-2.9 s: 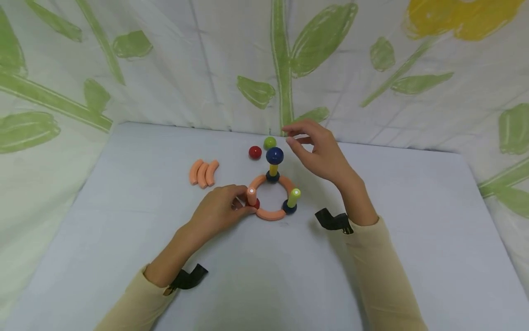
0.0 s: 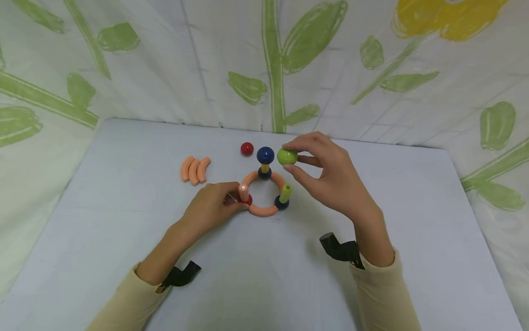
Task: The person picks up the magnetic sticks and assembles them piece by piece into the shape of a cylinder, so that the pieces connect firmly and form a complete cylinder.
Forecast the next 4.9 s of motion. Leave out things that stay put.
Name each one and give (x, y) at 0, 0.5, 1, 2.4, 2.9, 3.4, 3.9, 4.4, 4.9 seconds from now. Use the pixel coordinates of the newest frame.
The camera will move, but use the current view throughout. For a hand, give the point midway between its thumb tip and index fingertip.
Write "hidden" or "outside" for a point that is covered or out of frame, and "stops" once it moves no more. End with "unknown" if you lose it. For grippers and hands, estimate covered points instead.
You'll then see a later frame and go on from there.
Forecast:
green magnetic ball: (287, 156) (248, 178) (243, 183) (249, 191) stops
right hand: (281, 163) (245, 184) (237, 191) (259, 162) (259, 164) (262, 155) stops

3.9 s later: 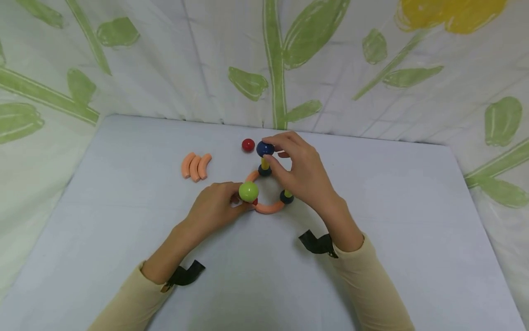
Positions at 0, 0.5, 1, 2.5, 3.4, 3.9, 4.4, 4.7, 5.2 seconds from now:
curved peach magnetic stick: (203, 165) (203, 165) (203, 165) (203, 165) (203, 165) (203, 165) (208, 162) (213, 161) (219, 163)
left hand: (247, 204) (248, 203) (247, 203) (247, 205) (217, 183) (199, 160) (205, 164) (208, 164) (215, 163)
right hand: (261, 151) (262, 150) (263, 148) (287, 191) (284, 198) stops

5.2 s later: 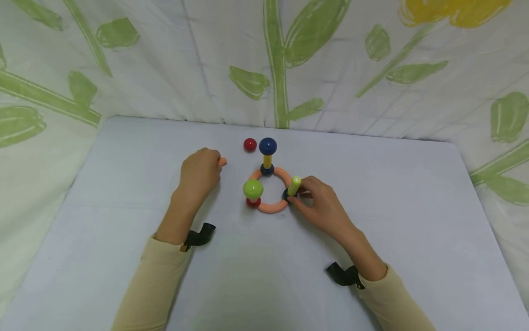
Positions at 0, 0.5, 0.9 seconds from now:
curved peach magnetic stick: (221, 164) (225, 158) (227, 155)
left hand: (217, 163) (227, 153) (233, 149)

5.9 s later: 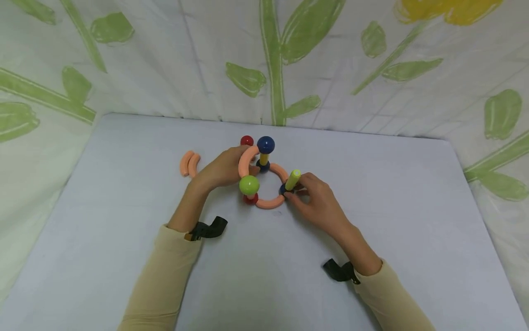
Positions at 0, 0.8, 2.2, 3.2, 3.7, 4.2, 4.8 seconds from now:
green magnetic ball: (249, 185) (253, 187) (267, 194) (278, 197) (279, 199) (279, 198) (282, 195)
curved peach magnetic stick: (246, 159) (246, 162) (251, 172) (251, 187) (251, 189) (252, 190) (253, 194)
left hand: (254, 167) (257, 170) (256, 173) (241, 180) (240, 181) (240, 182) (237, 190)
right hand: (284, 192) (284, 192) (287, 186) (285, 180) (288, 193) (270, 216) (267, 216)

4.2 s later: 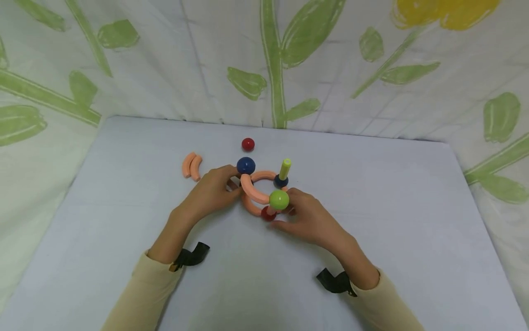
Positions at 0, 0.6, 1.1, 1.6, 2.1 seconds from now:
left hand: (240, 184) (238, 191) (240, 195) stops
right hand: (270, 216) (267, 216) (270, 212) (273, 214) (286, 171)

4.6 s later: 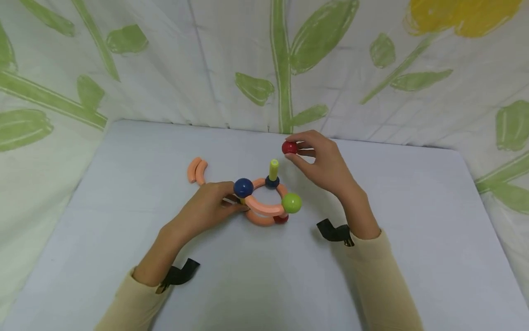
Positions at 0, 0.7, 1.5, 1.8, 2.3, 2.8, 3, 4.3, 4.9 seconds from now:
red magnetic ball: (289, 148) (276, 158) stops
curved peach magnetic stick: (200, 172) (200, 172) (200, 172) (200, 172) (200, 172) (200, 172) (200, 172) (209, 170) (216, 170)
left hand: (244, 207) (244, 207) (243, 209) (242, 209) (240, 209) (228, 198) (225, 191) (210, 166) (214, 169)
right hand: (283, 151) (271, 163) (271, 164) (271, 164) (272, 169) (271, 179) (273, 182) (291, 204) (276, 218)

